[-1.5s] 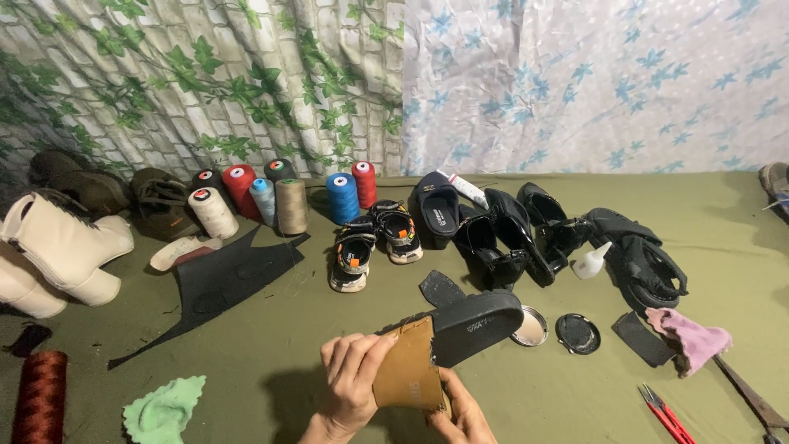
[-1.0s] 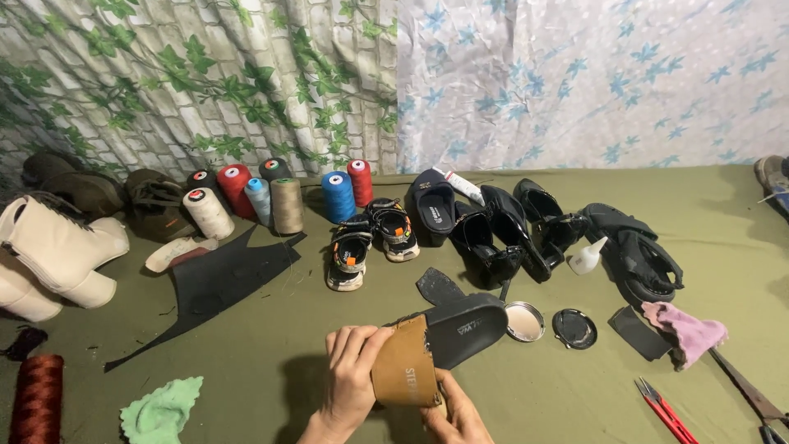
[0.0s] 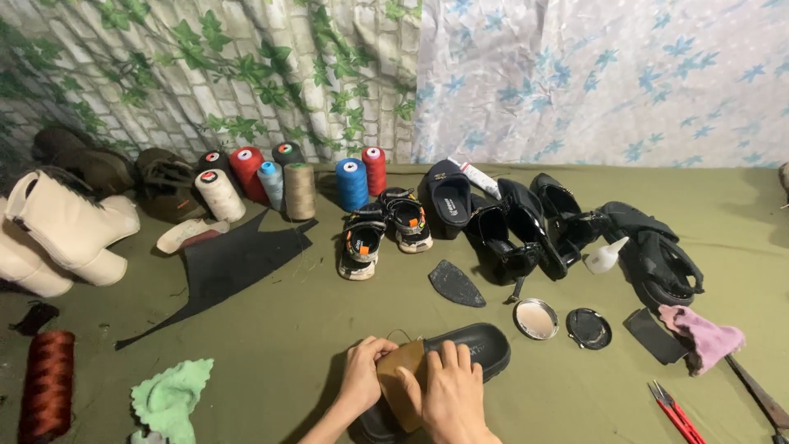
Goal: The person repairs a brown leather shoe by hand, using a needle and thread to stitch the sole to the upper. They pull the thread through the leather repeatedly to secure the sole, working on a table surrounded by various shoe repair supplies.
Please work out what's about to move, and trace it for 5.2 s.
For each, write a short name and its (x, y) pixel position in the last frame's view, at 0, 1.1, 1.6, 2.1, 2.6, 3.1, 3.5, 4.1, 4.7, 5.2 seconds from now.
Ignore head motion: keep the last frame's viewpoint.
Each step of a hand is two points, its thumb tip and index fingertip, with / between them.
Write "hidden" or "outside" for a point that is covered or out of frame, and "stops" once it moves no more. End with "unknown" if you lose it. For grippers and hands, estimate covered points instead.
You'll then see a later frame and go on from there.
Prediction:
black slide sandal with brown leather strap: (422, 371) (421, 368) (426, 351) (434, 347) (434, 342) (421, 349) (422, 352) (420, 351) (423, 337) (417, 331)
left hand: (392, 364)/(398, 356) (391, 360)/(398, 355) (373, 352)/(386, 340) (395, 361)/(403, 353) (396, 347)/(404, 340) (388, 340)/(396, 338) (372, 343)/(393, 337) (393, 377)/(382, 362) (388, 323)/(396, 333) (375, 316)/(373, 319)
right hand: (401, 373)/(434, 375) (399, 372)/(421, 377) (408, 410)/(433, 369) (441, 397)/(446, 366) (436, 397)/(444, 371) (422, 405)/(431, 382) (418, 407)/(433, 392) (421, 404)/(433, 387) (426, 392)/(425, 373) (413, 391)/(408, 366)

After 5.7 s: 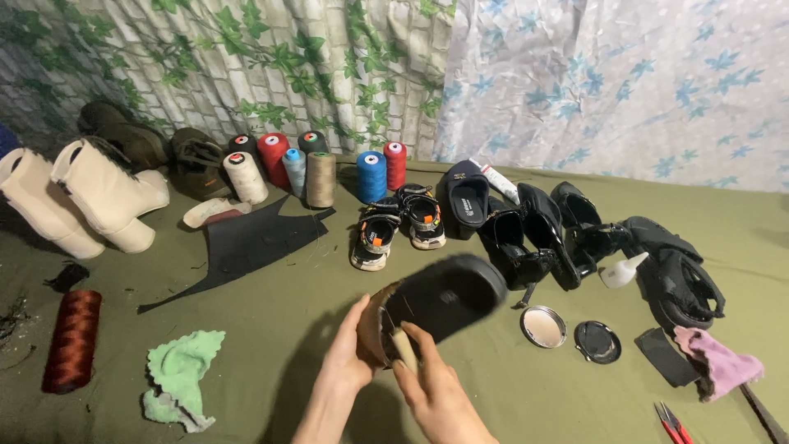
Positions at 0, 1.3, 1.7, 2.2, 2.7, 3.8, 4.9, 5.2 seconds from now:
black slide sandal with brown leather strap: (422, 311) (443, 321) (438, 321) (435, 327) (411, 289) (442, 332) (440, 339) (441, 339)
wooden-handled stitching awl: (403, 344) (421, 345) (417, 349) (419, 352) (437, 365) (423, 354) (415, 359) (415, 359)
left hand: (370, 299)/(380, 309) (381, 304)/(384, 312) (374, 290)/(374, 301) (370, 291)/(367, 302) (349, 290)/(361, 297) (394, 328)/(406, 326) (393, 332)/(407, 333) (393, 332)/(407, 334)
right hand: (396, 365)/(397, 332) (430, 363)/(421, 333) (429, 374)/(416, 337) (432, 385)/(423, 340) (453, 393)/(436, 354) (441, 377)/(435, 342) (440, 398)/(429, 349) (441, 402)/(430, 351)

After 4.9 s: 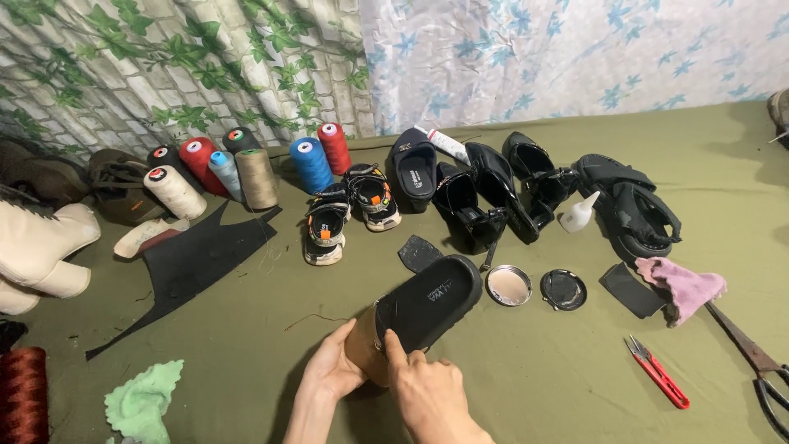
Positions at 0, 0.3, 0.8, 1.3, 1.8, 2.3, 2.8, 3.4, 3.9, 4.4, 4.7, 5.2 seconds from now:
black slide sandal with brown leather strap: (404, 318) (405, 319) (406, 317) (409, 317) (413, 323) (413, 322) (404, 300) (394, 281) (395, 281) (399, 276) (395, 276) (411, 279)
left hand: (356, 321)/(371, 319) (356, 321)/(371, 320) (356, 322)/(371, 321) (359, 322)/(374, 323) (364, 321)/(375, 327) (363, 321)/(373, 325) (362, 302)/(375, 302) (361, 268)/(373, 274) (363, 270)/(377, 272) (365, 271)/(380, 274) (362, 266)/(378, 269) (386, 303)/(397, 306)
right hand: (412, 377)/(393, 332) (414, 381)/(394, 333) (413, 380)/(394, 332) (414, 382)/(396, 332) (408, 391)/(395, 335) (409, 389)/(395, 335) (417, 334)/(397, 299) (406, 295)/(400, 289) (397, 283)/(400, 283) (394, 282)/(396, 280) (405, 290)/(396, 272) (414, 320)/(431, 293)

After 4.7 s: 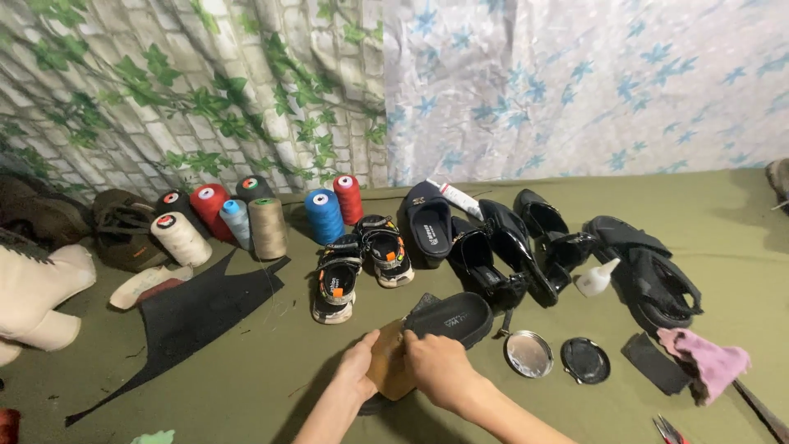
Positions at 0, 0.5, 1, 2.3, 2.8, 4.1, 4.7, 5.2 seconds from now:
black slide sandal with brown leather strap: (413, 345) (435, 355) (410, 364) (400, 376) (404, 385) (401, 377) (397, 374) (399, 365)
wooden-handled stitching awl: hidden hidden hidden (416, 403) (410, 426) hidden hidden (411, 398)
left hand: (378, 331)/(394, 335) (414, 388)/(423, 389) (384, 369)/(381, 407) (371, 369)/(370, 384) (360, 372)/(349, 399) (384, 371)/(385, 383) (375, 374)/(379, 373) (360, 345)/(373, 346)
right hand: (425, 363)/(416, 342) (434, 398)/(452, 367) (421, 404)/(417, 380) (417, 414)/(413, 392) (401, 437)/(392, 412) (415, 409)/(418, 409) (410, 407)/(409, 407) (407, 409)/(399, 383)

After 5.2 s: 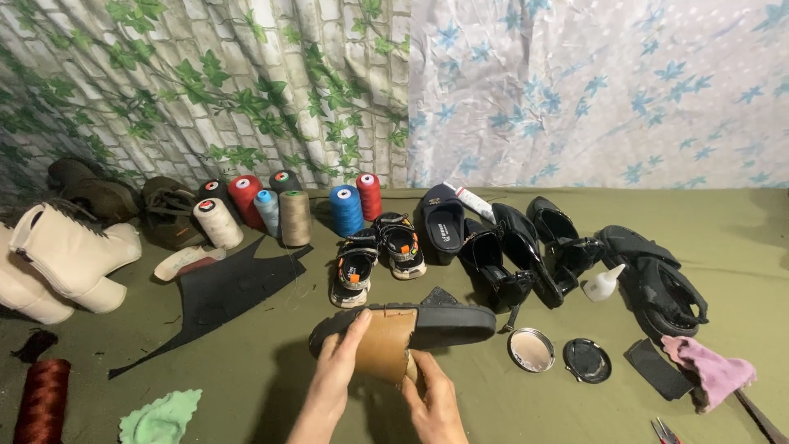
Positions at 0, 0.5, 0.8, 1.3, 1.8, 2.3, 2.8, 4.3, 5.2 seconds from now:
black slide sandal with brown leather strap: (401, 335) (396, 337) (395, 341) (397, 351) (391, 369) (389, 372) (388, 373) (394, 342) (393, 342)
wooden-handled stitching awl: (411, 368) (415, 371) (413, 372) (410, 378) (399, 372) (387, 378) hidden hidden hidden
left hand: (366, 312)/(377, 316) (355, 334)/(373, 331) (342, 355)/(349, 335) (342, 335)/(362, 334) (361, 347)/(371, 335) (360, 350)/(369, 344) (355, 354)/(369, 344) (365, 331)/(373, 327) (363, 326)/(377, 321)
right hand: (407, 377)/(401, 354) (407, 379)/(403, 365) (409, 383)/(406, 365) (412, 394)/(406, 375) (403, 392)/(399, 362) (392, 407)/(395, 367) (378, 415)/(389, 367) (392, 350)/(396, 330) (375, 353)/(397, 343)

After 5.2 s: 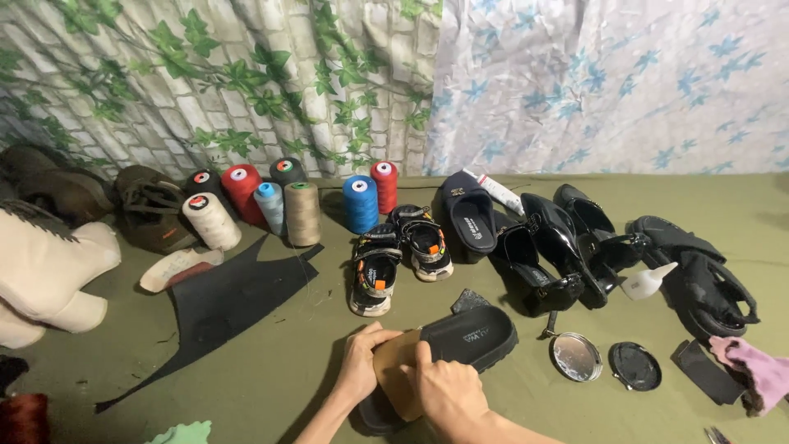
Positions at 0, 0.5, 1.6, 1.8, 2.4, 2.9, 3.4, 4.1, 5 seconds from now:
black slide sandal with brown leather strap: (425, 358) (433, 350) (443, 379) (453, 389) (452, 387) (465, 395) (462, 399) (452, 387) (363, 322)
wooden-handled stitching awl: hidden hidden (453, 416) (474, 439) (471, 431) (468, 425) (482, 431) (488, 420) (503, 359)
left hand: (391, 341)/(406, 334) (387, 363)/(402, 350) (394, 386)/(408, 370) (396, 383)/(407, 367) (395, 388)/(409, 374) (392, 397)/(406, 379) (402, 399)/(404, 391) (395, 384)/(401, 378) (290, 345)/(304, 324)
right hand: (405, 370)/(428, 357) (433, 415)/(448, 367) outside/(448, 401) outside/(447, 396) outside/(457, 396) outside/(457, 407) outside/(494, 442) outside/(464, 405) (534, 386)/(497, 375)

